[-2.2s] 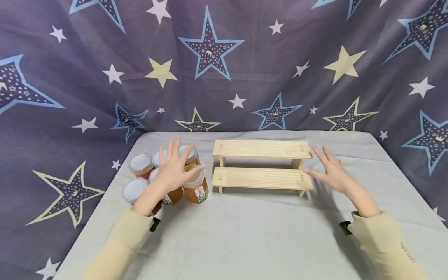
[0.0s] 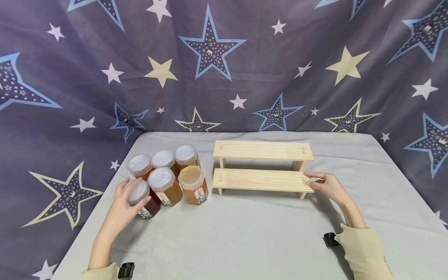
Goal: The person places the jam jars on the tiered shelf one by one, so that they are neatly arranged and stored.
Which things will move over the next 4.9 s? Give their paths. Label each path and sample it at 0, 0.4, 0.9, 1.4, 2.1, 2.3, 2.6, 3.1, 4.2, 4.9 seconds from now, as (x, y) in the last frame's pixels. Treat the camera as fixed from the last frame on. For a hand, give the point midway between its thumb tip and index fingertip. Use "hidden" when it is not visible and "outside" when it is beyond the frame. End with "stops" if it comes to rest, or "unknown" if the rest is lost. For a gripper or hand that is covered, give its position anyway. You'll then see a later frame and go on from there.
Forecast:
dark red jam jar with white lid: (143, 199) (143, 199) (140, 200) (132, 192) (124, 174) (126, 169) (143, 163) (175, 156) (247, 149) (271, 140)
left hand: (142, 188) (141, 189) (137, 189) (128, 181) (120, 161) (122, 156) (139, 149) (173, 143) (248, 137) (273, 126)

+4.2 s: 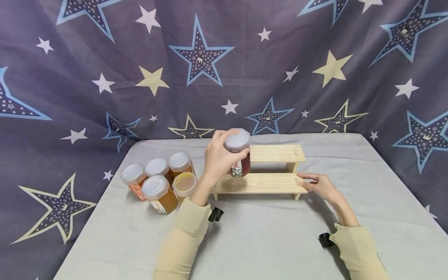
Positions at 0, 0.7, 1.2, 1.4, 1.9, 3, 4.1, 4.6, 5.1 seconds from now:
dark red jam jar with white lid: (239, 152) (262, 143) (272, 138) (277, 140) (282, 137) stops
left hand: (239, 140) (263, 129) (273, 125) (278, 126) (284, 124) (284, 125) (254, 156) (233, 168) (207, 172)

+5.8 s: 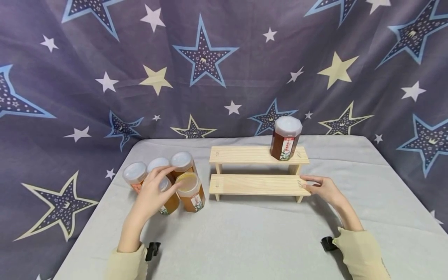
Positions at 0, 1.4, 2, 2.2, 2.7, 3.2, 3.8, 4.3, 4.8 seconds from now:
golden jam jar with white lid: (163, 196) (163, 194) (163, 195) (163, 195) (163, 193) (160, 186) (155, 176) (153, 169) (167, 163)
left hand: (174, 176) (162, 185) (161, 186) (162, 185) (160, 181) (158, 175) (152, 164) (150, 155) (165, 149)

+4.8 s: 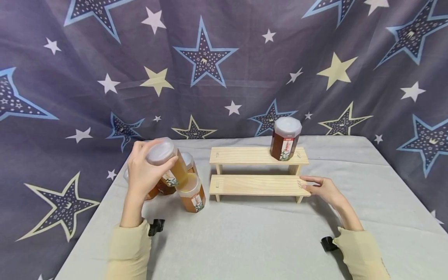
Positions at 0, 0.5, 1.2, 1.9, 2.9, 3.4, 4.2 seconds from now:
golden jam jar with white lid: (168, 163) (188, 160) (220, 155) (246, 150) (256, 141) stops
left hand: (165, 150) (188, 147) (220, 142) (248, 137) (258, 127) stops

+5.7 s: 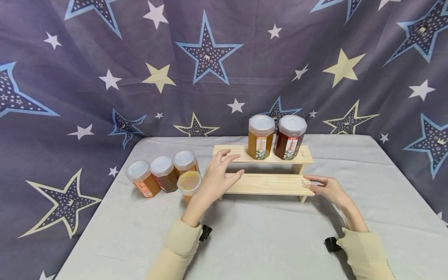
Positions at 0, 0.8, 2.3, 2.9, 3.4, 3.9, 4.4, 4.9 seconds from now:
amber jam jar with yellowish lid: (190, 188) (190, 188) (194, 191) (194, 191) (194, 192) (193, 192) (190, 189) (194, 179)
left hand: (237, 163) (215, 172) (192, 182) (193, 185) (193, 184) (192, 183) (190, 179) (191, 170)

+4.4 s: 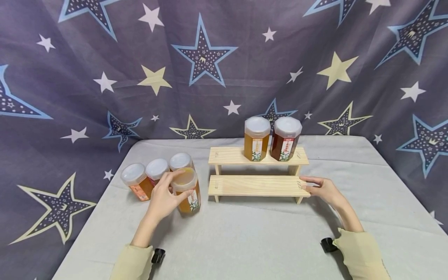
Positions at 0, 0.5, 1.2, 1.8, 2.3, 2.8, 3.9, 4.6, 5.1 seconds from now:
amber jam jar with yellowish lid: (186, 191) (189, 181) (197, 165) (210, 153) (220, 147) (228, 143) stops
left hand: (186, 181) (187, 172) (194, 155) (208, 144) (218, 137) (226, 133) (229, 131) (223, 132) (213, 139)

